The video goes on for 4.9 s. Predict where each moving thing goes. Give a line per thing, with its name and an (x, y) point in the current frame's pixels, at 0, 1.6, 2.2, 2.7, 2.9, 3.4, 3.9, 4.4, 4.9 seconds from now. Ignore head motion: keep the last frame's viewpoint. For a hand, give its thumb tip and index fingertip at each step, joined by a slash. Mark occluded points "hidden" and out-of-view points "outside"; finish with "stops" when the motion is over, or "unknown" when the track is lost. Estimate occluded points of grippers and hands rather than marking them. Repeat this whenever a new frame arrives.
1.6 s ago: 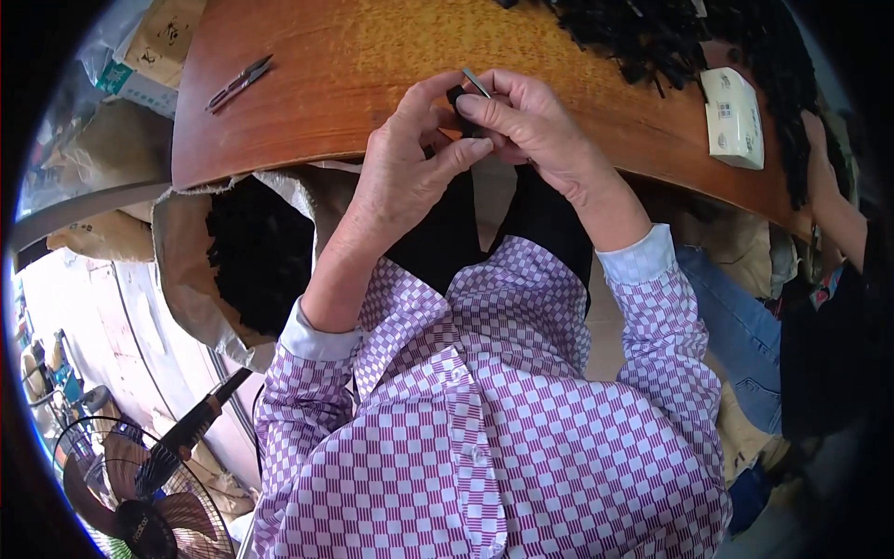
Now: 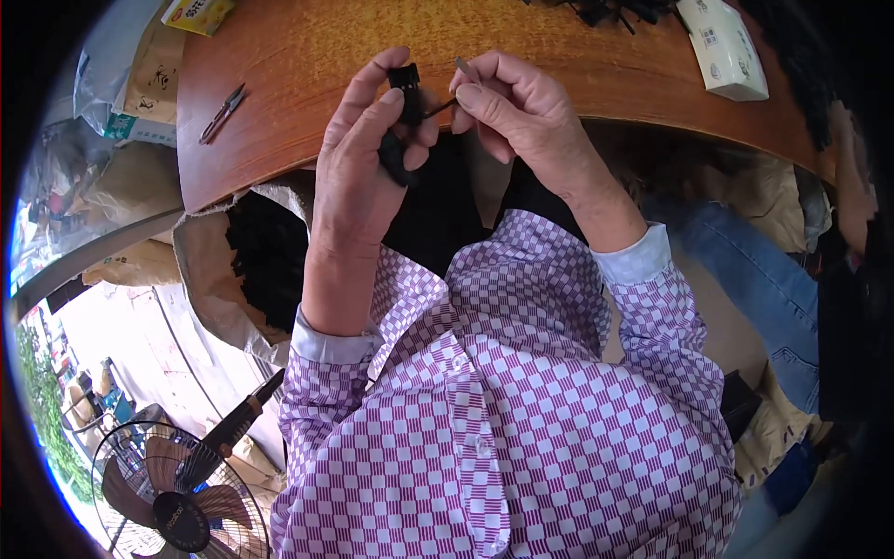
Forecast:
small metal blade tool: (467, 71) (364, 134) (626, 24) (562, 20) (533, 23) outside (447, 7) (394, 74) (403, 102)
black plastic part: (407, 92) (360, 131) hidden hidden hidden hidden hidden hidden hidden
black plastic part: hidden hidden hidden (526, 5) (498, 4) outside (342, 17) (380, 82) (388, 99)
left hand: (388, 91)/(398, 54) (357, 142)/(355, 108) (236, 209)/(218, 186) (506, 72)/outside (507, 44)/outside (461, 5)/outside (336, 12)/outside (408, 89)/(381, 64) (416, 110)/(390, 81)
right hand: (461, 87)/(445, 86) (383, 124)/(366, 107) (620, 32)/(636, 38) (548, 29)/(564, 55) (516, 35)/(530, 58) outside/(467, 16) (447, 11)/(446, 5) (400, 76)/(406, 82) (410, 110)/(415, 113)

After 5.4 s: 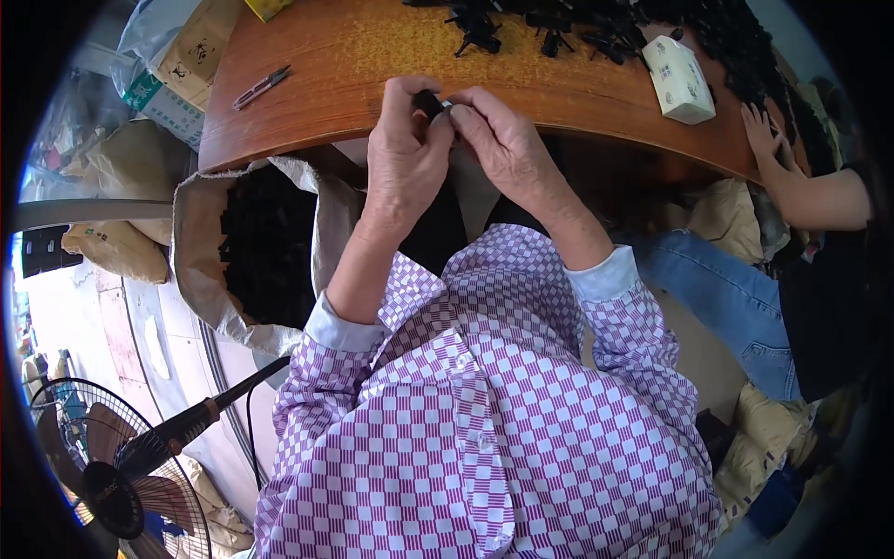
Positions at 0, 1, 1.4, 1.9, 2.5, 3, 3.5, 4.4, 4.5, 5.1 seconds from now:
small metal blade tool: (446, 106) (479, 120) (443, 123) (431, 113) (479, 125) (470, 115) (635, 80) (629, 79) (637, 81) (505, 150)
black plastic part: (427, 105) (454, 145) (437, 117) (427, 114) (475, 119) (466, 114) (441, 122) (420, 144) (427, 161) hidden
black plastic part: hidden hidden hidden hidden hidden hidden (614, 71) (608, 70) (614, 72) (494, 170)
left hand: (438, 115)/(428, 87) (465, 161)/(473, 124) (439, 134)/(437, 98) (425, 134)/(429, 97) (475, 131)/(472, 103) (461, 129)/(464, 96) (441, 119)/(442, 100) (402, 117)/(417, 118) (427, 131)/(437, 129) (490, 185)/(494, 120)
right hand: (453, 114)/(450, 111) (458, 143)/(456, 139) (451, 121)/(435, 121) (438, 114)/(424, 103) (485, 122)/(470, 123) (472, 114)/(456, 102) (627, 81)/(639, 70) (618, 80)/(633, 85) (625, 85)/(636, 96) (501, 165)/(505, 178)

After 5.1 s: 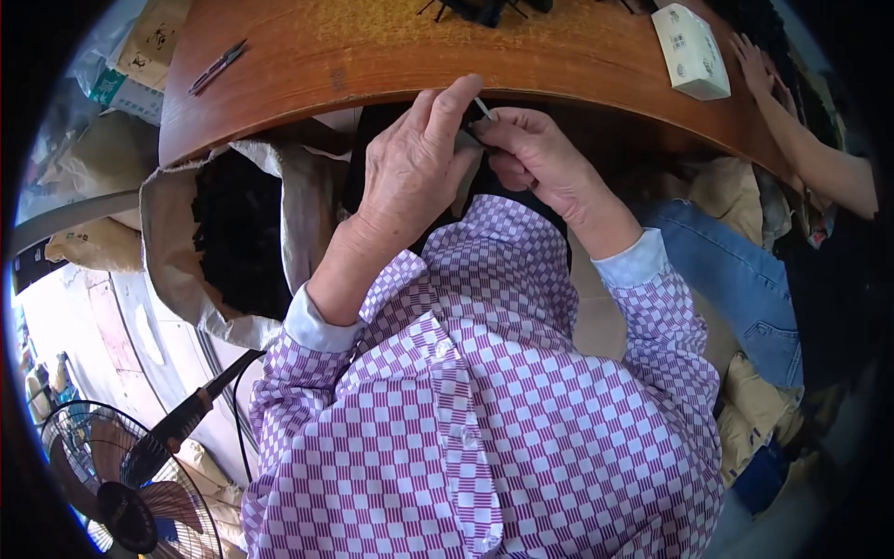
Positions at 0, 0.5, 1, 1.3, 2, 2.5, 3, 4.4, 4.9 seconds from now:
small metal blade tool: (483, 109) (475, 136) (435, 161) (427, 163) (462, 134) (463, 166) (437, 143) (541, 0) outside
black plastic part: (471, 131) (431, 153) (422, 158) (417, 157) (419, 139) (455, 166) (423, 142) hidden hidden
left hand: (467, 149)/(467, 75) (458, 173)/(445, 120) (449, 173)/(437, 142) (436, 177)/(424, 151) (417, 133)/(419, 92) (450, 158)/(474, 123) (423, 168)/(423, 126) (225, 216)/(217, 194) (243, 216)/(236, 195)
right hand: (479, 126)/(484, 140) (482, 143)/(464, 163) (444, 165)/(438, 168) (436, 171)/(432, 168) (462, 146)/(454, 133) (469, 157)/(452, 144) (448, 142)/(427, 135) (544, 9)/(557, 6) outside

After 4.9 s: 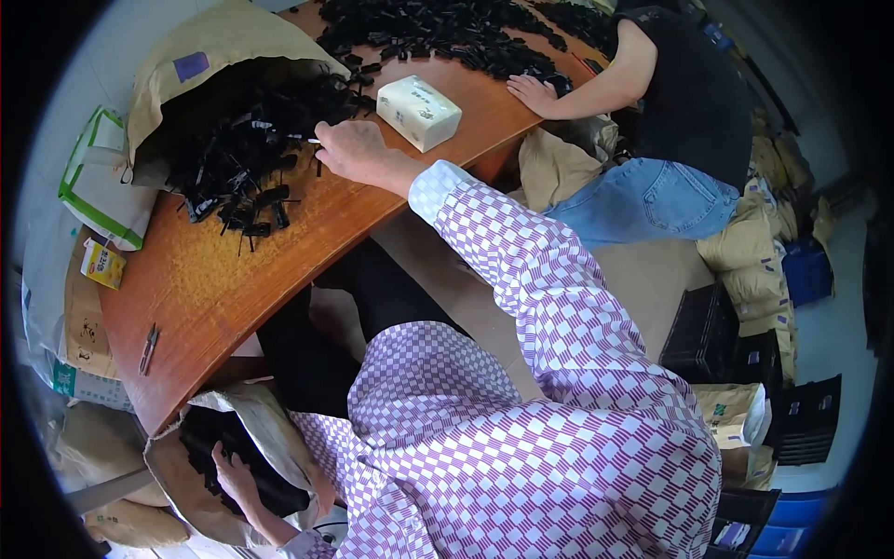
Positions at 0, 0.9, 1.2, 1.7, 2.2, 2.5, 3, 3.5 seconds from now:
small metal blade tool: (314, 141) (287, 159) (290, 169) (274, 319) (288, 353) (288, 353) (280, 357) (272, 354)
black plastic part: hidden hidden hidden (268, 338) (295, 371) (282, 361) (274, 353) (269, 351)
left hand: (232, 456)/(217, 443) (225, 460)/(211, 449) (224, 458)/(208, 450) (233, 367)/(258, 339) (279, 377)/(285, 358) (289, 370)/(274, 349) (285, 367)/(265, 344) (282, 366)/(262, 344)
right hand: (317, 156)/(330, 144) (282, 169)/(291, 179) (289, 181)/(297, 189) (280, 328)/(264, 316) (298, 363)/(276, 355) (291, 354)/(279, 345) (284, 359)/(272, 346) (276, 356)/(263, 346)

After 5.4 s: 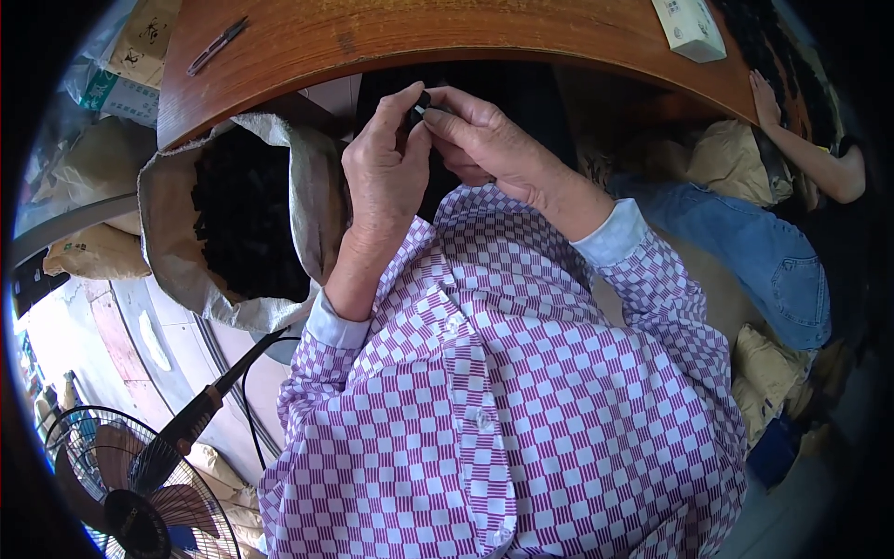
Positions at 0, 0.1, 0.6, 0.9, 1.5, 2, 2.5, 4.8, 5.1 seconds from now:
small metal blade tool: (420, 110) (428, 104) (463, 71) (456, 81) (433, 116) (430, 119) (430, 103) (468, 115) (461, 112)
black plastic part: (418, 106) (409, 104) (415, 107) (436, 120) (418, 112) (417, 129) (408, 118) (450, 110) (448, 110)
left hand: (418, 123)/(416, 89) (415, 117)/(403, 84) (401, 105)/(416, 79) (432, 117)/(434, 85) (435, 128)/(426, 95) (427, 144)/(417, 114) (428, 127)/(415, 109) (467, 131)/(455, 96) (461, 134)/(450, 99)
right hand: (433, 112)/(413, 110) (434, 105)/(420, 93) (449, 91)/(436, 91) (448, 104)/(447, 114) (442, 120)/(438, 133) (435, 122)/(422, 125) (440, 104)/(433, 104) (477, 120)/(469, 126) (472, 118)/(465, 120)

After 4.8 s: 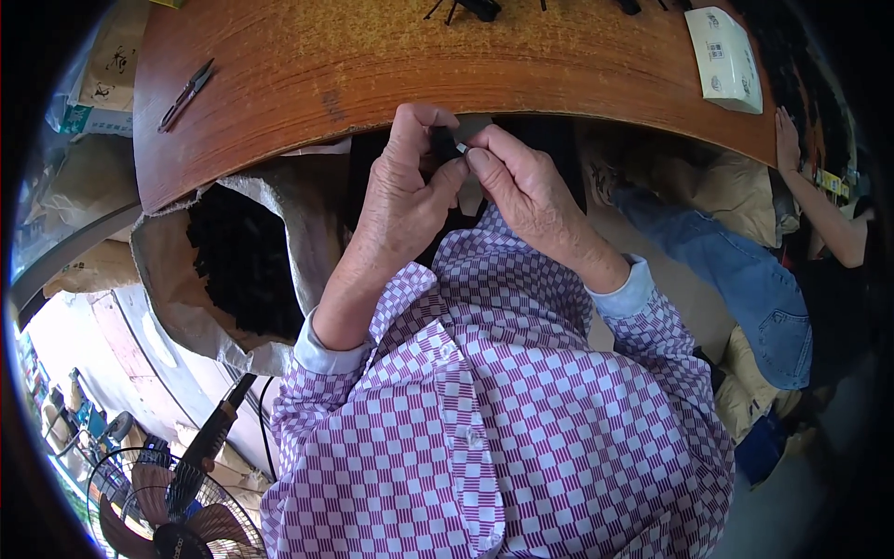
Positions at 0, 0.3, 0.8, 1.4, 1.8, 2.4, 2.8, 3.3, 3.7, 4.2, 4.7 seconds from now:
small metal blade tool: (462, 148) (456, 145) (452, 128) (510, 118) (500, 121) (487, 125) (454, 141) (451, 147) (446, 152) (412, 164) outside
black plastic part: (444, 143) (441, 141) (431, 131) (430, 103) (451, 148) (466, 161) (442, 139) (444, 138) (443, 142) (372, 170) (264, 222)
left hand: (461, 164)/(449, 128) (456, 164)/(444, 129) (439, 139)/(440, 115) (425, 93)/(426, 69) (451, 142)/(457, 104) (476, 185)/(479, 135) (445, 164)/(439, 119) (444, 160)/(440, 123) (443, 165)/(440, 125) (371, 188)/(360, 149) (263, 244)/(253, 202)
right hand: (472, 156)/(464, 158) (467, 154)/(460, 152) (461, 142)/(461, 111) (495, 133)/(490, 134) (486, 146)/(488, 131) (472, 157)/(457, 144) (466, 142)/(441, 124) (460, 153)/(439, 128) (452, 158)/(437, 136) (421, 167)/(401, 135) (505, 5)/outside

